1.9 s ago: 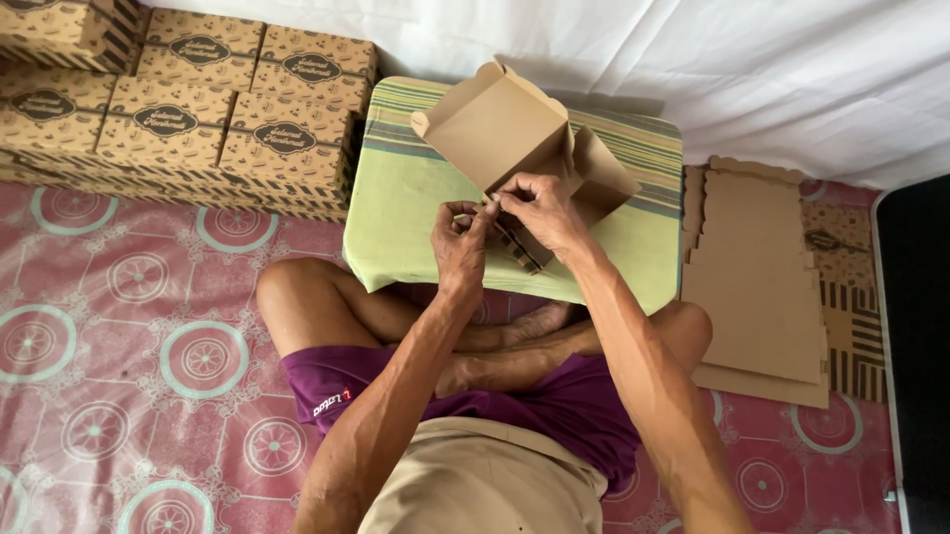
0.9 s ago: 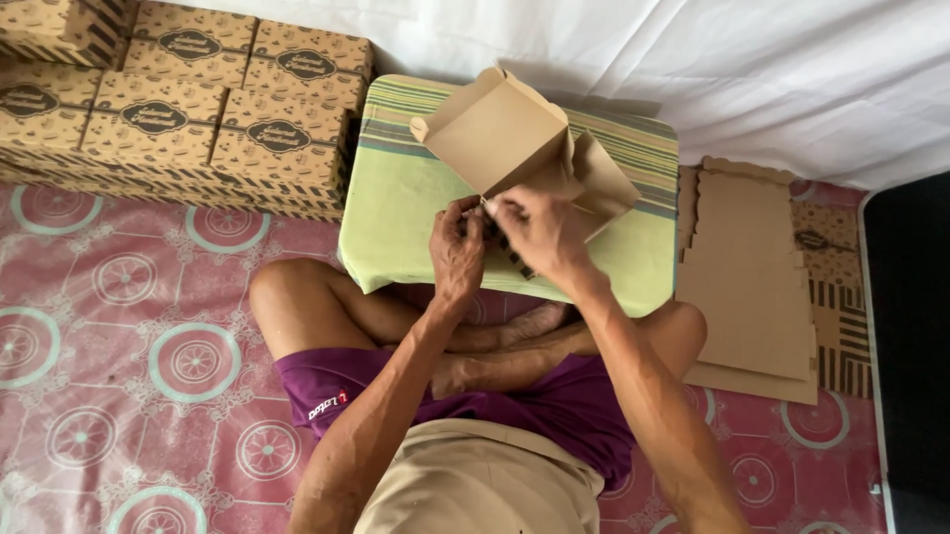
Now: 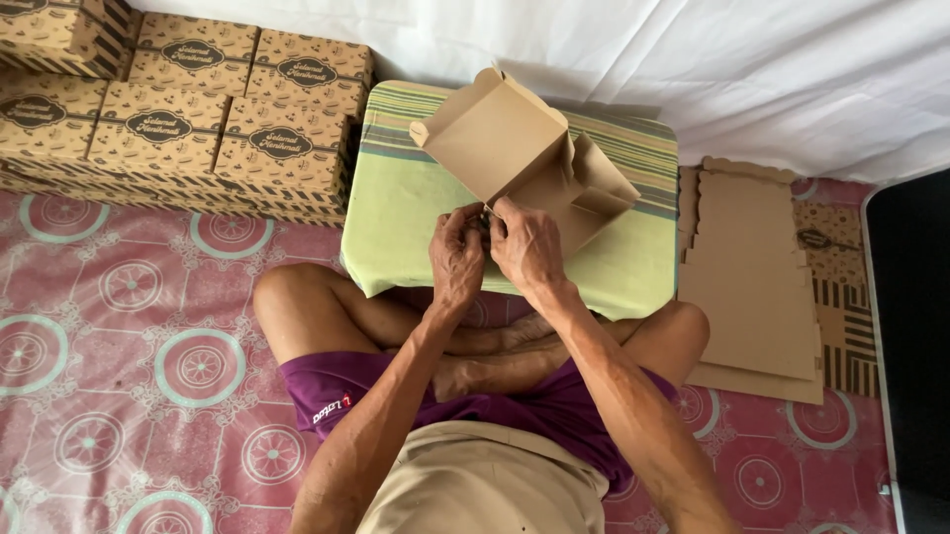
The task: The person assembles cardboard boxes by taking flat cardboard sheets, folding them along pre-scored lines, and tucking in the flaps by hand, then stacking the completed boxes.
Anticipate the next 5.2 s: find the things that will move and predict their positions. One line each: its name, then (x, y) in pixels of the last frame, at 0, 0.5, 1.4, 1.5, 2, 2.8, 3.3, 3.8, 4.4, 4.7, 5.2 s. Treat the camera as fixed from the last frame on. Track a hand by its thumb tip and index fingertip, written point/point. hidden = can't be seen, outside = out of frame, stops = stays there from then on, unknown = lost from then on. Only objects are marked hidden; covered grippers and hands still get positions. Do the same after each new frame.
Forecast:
open brown cardboard box: (528, 172) (527, 174) (526, 173) (525, 172) (526, 173) (491, 152) stops
left hand: (469, 228)/(485, 206) (468, 228)/(482, 207) (469, 223)/(480, 209) (469, 220)/(481, 209) (464, 185)/(474, 191) (525, 231)/(503, 242) (522, 238)/(511, 235) stops
right hand: (494, 218)/(496, 224) (492, 221)/(493, 228) (487, 227)/(490, 218) (490, 219)/(499, 196) (616, 188)/(616, 188) (531, 232)/(532, 231) (548, 240)/(550, 237) (545, 245)/(549, 237) (529, 243)/(536, 235) stops

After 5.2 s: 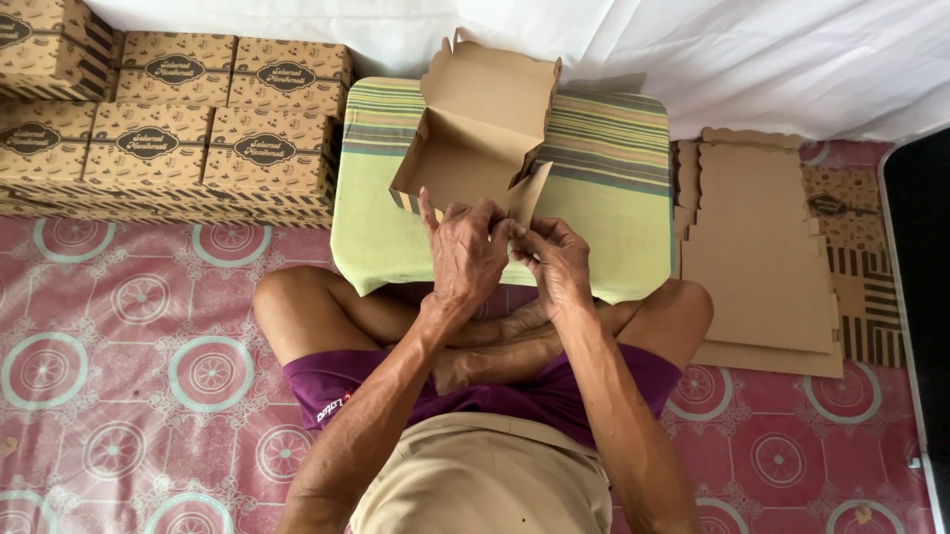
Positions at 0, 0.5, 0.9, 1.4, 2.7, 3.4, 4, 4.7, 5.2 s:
left hand: (509, 225)/(500, 222) (509, 224)/(500, 221) (498, 205)/(482, 209) (501, 220)/(487, 220) (495, 226)/(484, 227) (495, 238)/(498, 237) (499, 238)/(494, 239) (529, 189)/(494, 204) (526, 159)/(514, 166)
right hand: (515, 230)/(524, 223) (510, 230)/(523, 225) (520, 222)/(523, 227) (514, 221)/(519, 230) (493, 260)/(505, 229) (522, 263)/(513, 242) (523, 256)/(514, 244) (531, 209)/(529, 204) (532, 179)/(542, 171)

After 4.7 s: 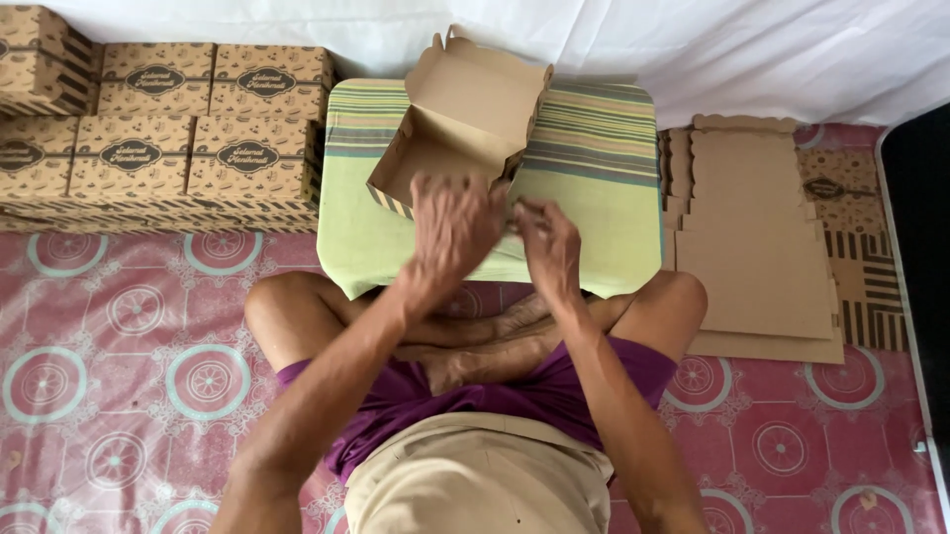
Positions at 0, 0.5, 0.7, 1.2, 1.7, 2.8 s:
left hand: (511, 187)/(478, 204) (508, 157)/(496, 165) (500, 170)/(494, 174) stops
right hand: (514, 207)/(513, 202) (516, 177)/(526, 168) (515, 181)/(524, 176) (524, 183)/(533, 177) (524, 185)/(530, 182) (512, 178)/(522, 177)

